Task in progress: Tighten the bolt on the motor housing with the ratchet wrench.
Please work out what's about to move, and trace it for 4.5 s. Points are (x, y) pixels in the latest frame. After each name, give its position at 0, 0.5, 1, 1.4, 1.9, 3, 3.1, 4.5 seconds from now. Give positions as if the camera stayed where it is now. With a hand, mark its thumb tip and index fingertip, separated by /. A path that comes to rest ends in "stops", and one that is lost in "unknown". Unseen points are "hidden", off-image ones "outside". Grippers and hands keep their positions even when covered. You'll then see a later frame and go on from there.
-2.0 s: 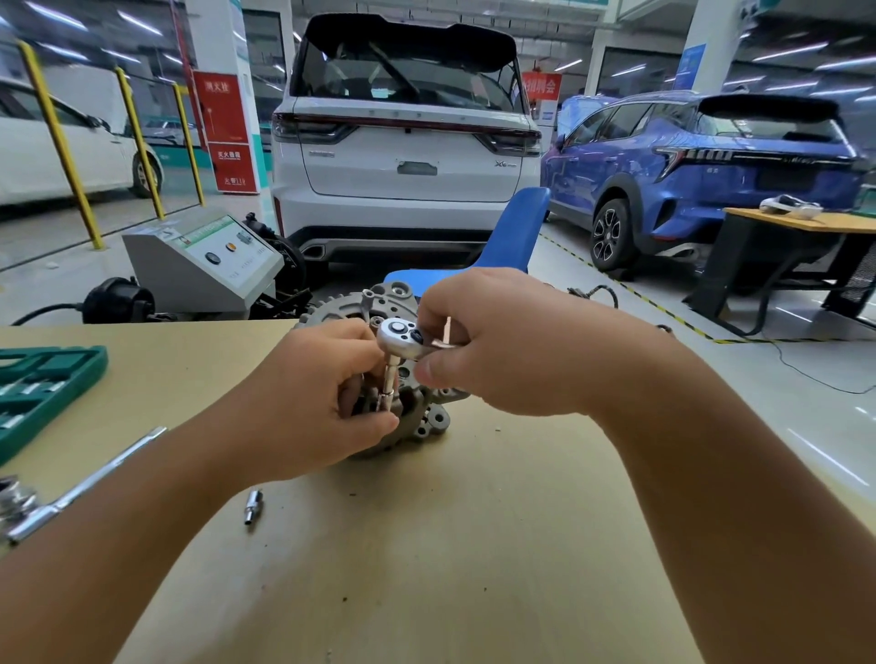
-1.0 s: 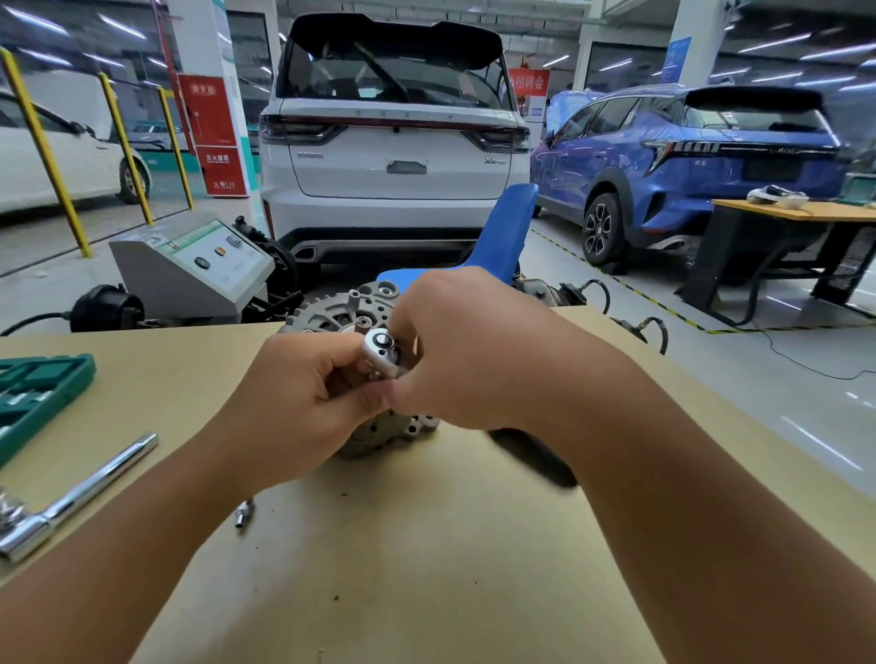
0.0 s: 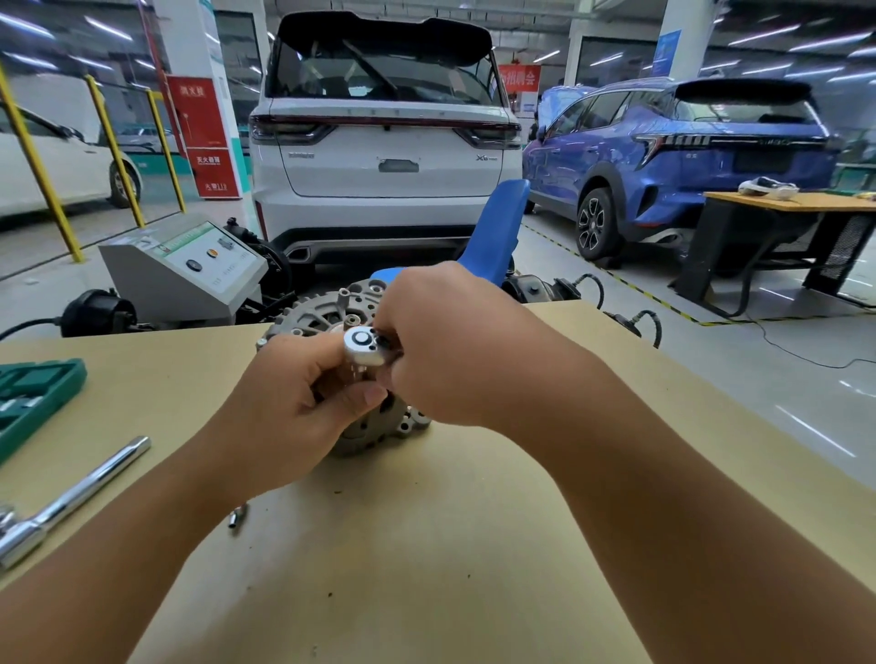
right hand: (392, 366)/(406, 362) (365, 400)/(419, 373) (417, 358)/(417, 352) (371, 376)/(429, 357) (383, 376)/(423, 364) (397, 357)/(413, 352) (376, 387)/(410, 370) (409, 351)/(417, 356)

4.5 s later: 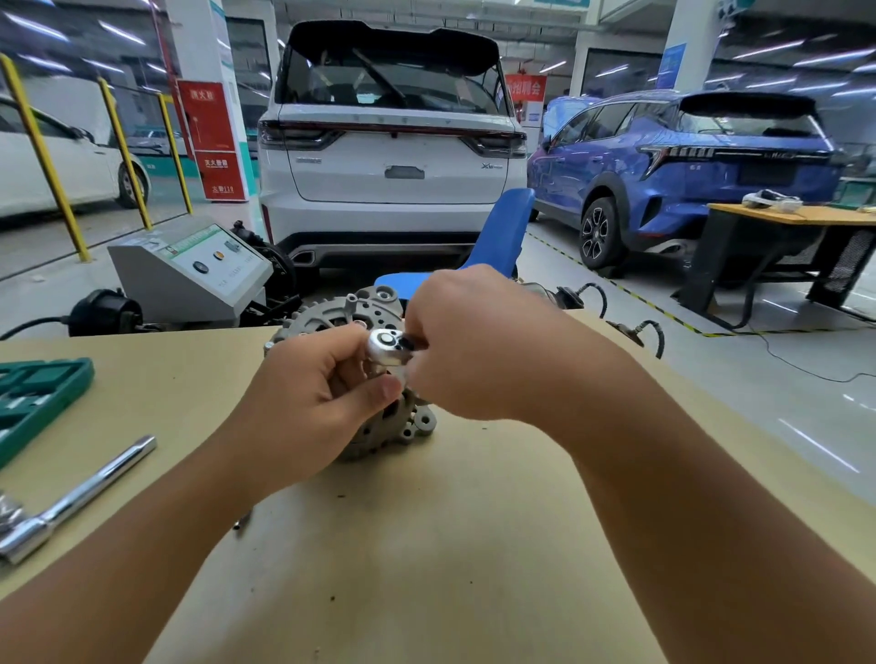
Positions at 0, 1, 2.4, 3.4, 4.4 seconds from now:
ratchet wrench with dark handle: (396, 349) (389, 361) (394, 358) (393, 359) (378, 352)
left hand: (407, 380)/(391, 379) (393, 383)/(385, 377) (389, 389)/(392, 385) (395, 389)/(386, 376) (389, 374)/(385, 369)
right hand: (416, 357)/(424, 363) (397, 392)/(414, 383) (393, 378)/(431, 374) (423, 360)/(422, 362) (397, 367)/(407, 363)

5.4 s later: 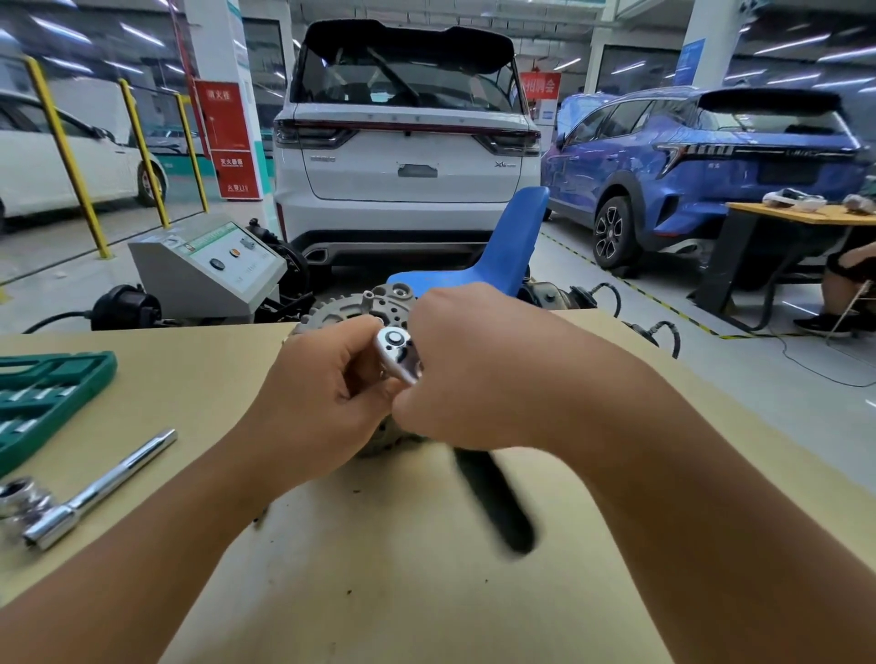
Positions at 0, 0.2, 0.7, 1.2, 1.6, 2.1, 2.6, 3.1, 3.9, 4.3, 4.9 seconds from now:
ratchet wrench with dark handle: (405, 363) (415, 351) (406, 351) (401, 353) (403, 353) (406, 347) (392, 354) (385, 347) (392, 336) (386, 337) (389, 366)
left hand: (407, 378)/(390, 375) (417, 375)/(398, 373) (407, 375)/(391, 370) (401, 371)/(395, 371) (407, 377)/(411, 368) (407, 375)/(398, 377) (405, 375)/(391, 371) (399, 370)/(380, 370) (367, 412)/(378, 364) (378, 411)/(381, 380) (396, 383)/(391, 375)
right hand: (404, 384)/(429, 377) (441, 358)/(440, 363) (415, 373)/(435, 374) (414, 370)/(426, 366) (431, 365)/(418, 363) (415, 379)/(443, 376) (398, 383)/(425, 370) (369, 373)/(401, 363) (380, 343)/(421, 361) (374, 350)/(423, 372) (394, 388)/(417, 384)

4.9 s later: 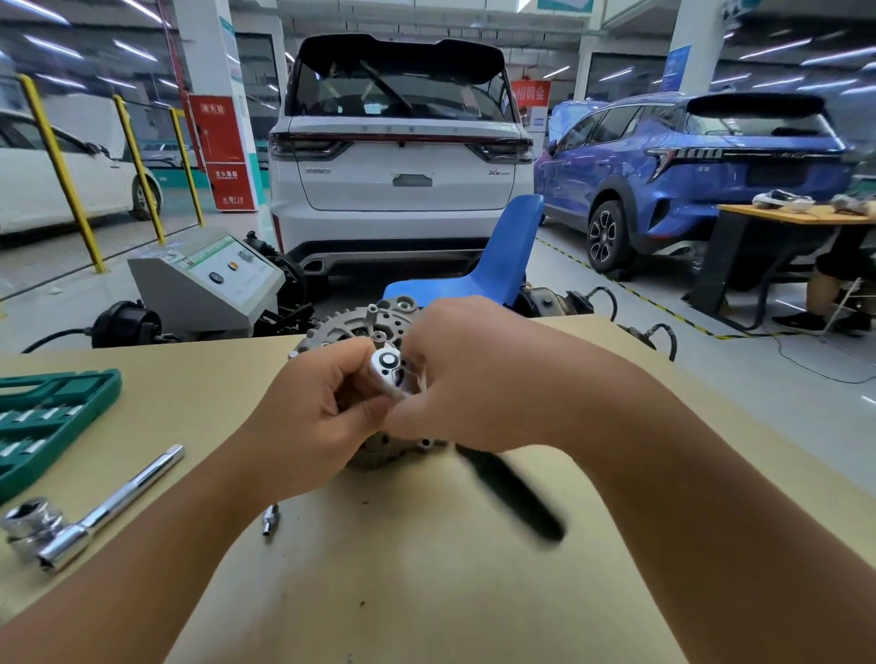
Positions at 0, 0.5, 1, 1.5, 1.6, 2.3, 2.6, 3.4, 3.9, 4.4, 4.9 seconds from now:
ratchet wrench with dark handle: (397, 379) (401, 357) (383, 333) (408, 359) (410, 351) (398, 362) (398, 385) (394, 383) (402, 363) (389, 397) (402, 375)
left hand: (404, 395)/(398, 388) (411, 387)/(397, 377) (398, 361)/(402, 357) (395, 395)/(395, 376) (397, 394)/(386, 381) (395, 396)/(396, 381) (399, 403)/(404, 398) (405, 395)/(400, 382) (392, 399)/(386, 384) (393, 401)/(383, 392) (408, 398)/(401, 385)
right hand: (403, 402)/(426, 397) (415, 367)/(429, 364) (378, 325)/(404, 355) (400, 374)/(398, 366) (433, 355)/(412, 369) (430, 354)/(409, 370) (382, 416)/(428, 399) (402, 415)/(417, 409) (420, 366)/(419, 365) (380, 441)/(421, 443) (420, 397)/(419, 388)

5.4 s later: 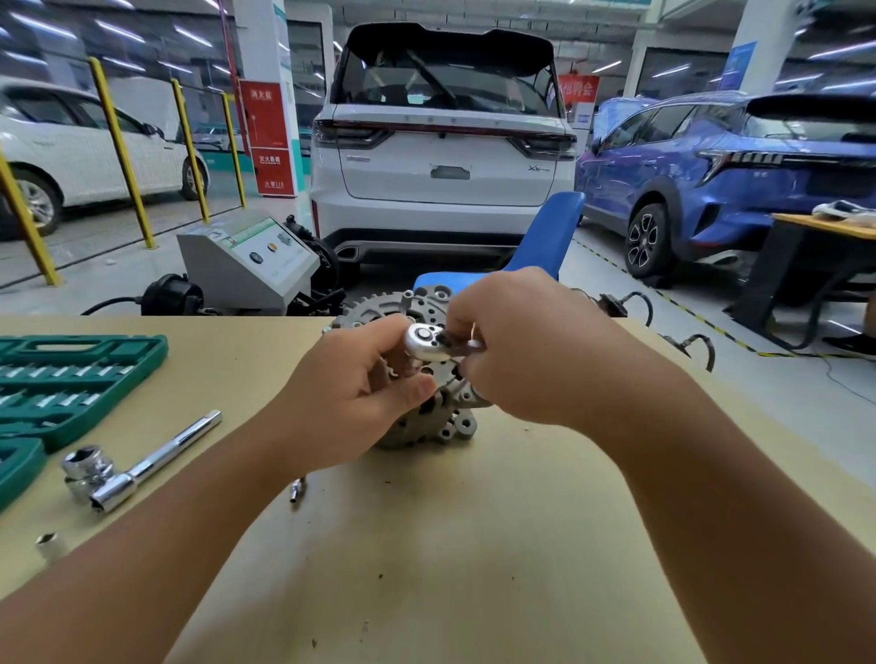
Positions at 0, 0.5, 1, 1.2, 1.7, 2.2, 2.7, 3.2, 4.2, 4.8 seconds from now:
ratchet wrench with dark handle: (441, 345) (411, 343) (428, 346) (427, 359) (427, 351) (426, 354) (415, 368) (423, 346) (432, 352) (416, 358)
left hand: (434, 375)/(420, 371) (407, 367)/(399, 354) (403, 416)/(408, 365) (412, 405)/(414, 374) (419, 381)/(426, 367) (422, 372)/(411, 369) (424, 383)/(427, 378) (425, 378)/(436, 364) (426, 388)/(425, 364) (417, 382)/(427, 365)
right hand: (474, 352)/(452, 357) (417, 364)/(442, 370) (428, 365)/(455, 383) (443, 375)/(462, 394) (454, 357)/(448, 353) (425, 392)/(449, 385) (426, 383)/(455, 385) (444, 361)/(459, 365) (448, 365)/(454, 366) (419, 381)/(453, 373)

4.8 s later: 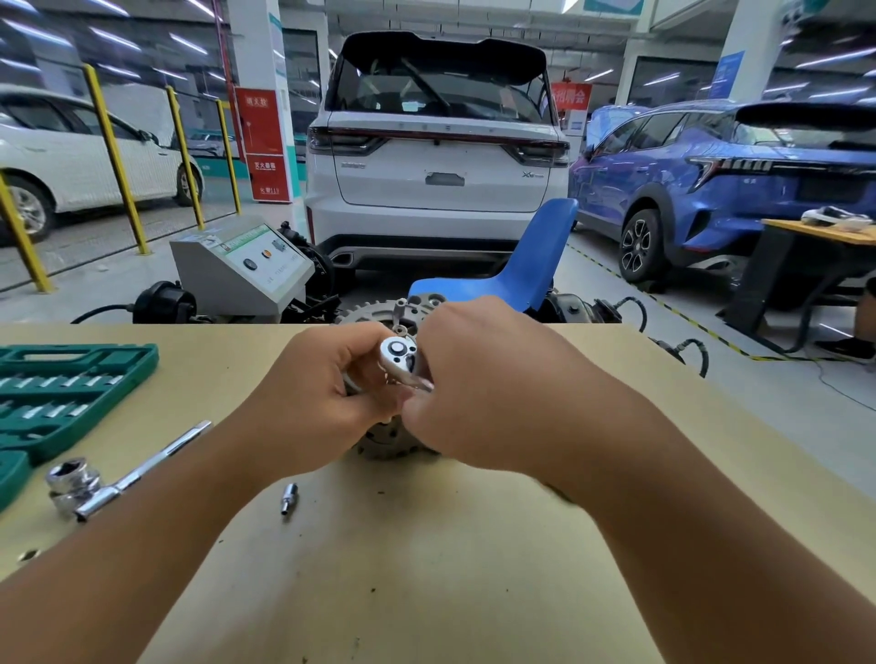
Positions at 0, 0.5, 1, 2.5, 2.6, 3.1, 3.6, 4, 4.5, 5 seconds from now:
ratchet wrench with dark handle: (408, 368) (409, 358) (408, 383) (405, 366) (423, 364) (413, 366) (434, 320) (430, 375) (415, 384) (407, 373)
left hand: (409, 392)/(419, 375) (410, 392)/(403, 375) (414, 393)/(414, 381) (407, 389)/(415, 383) (415, 394)/(412, 380) (418, 390)/(416, 380) (404, 370)/(409, 356) (408, 415)/(402, 396) (415, 392)/(406, 380) (412, 392)/(418, 378)
right hand: (411, 391)/(444, 384) (445, 365)/(440, 367) (412, 418)/(442, 404) (420, 390)/(450, 393) (451, 371)/(455, 376) (423, 388)/(443, 389) (422, 291)/(447, 344) (411, 340)/(439, 390) (391, 366)/(418, 391) (425, 401)/(435, 391)

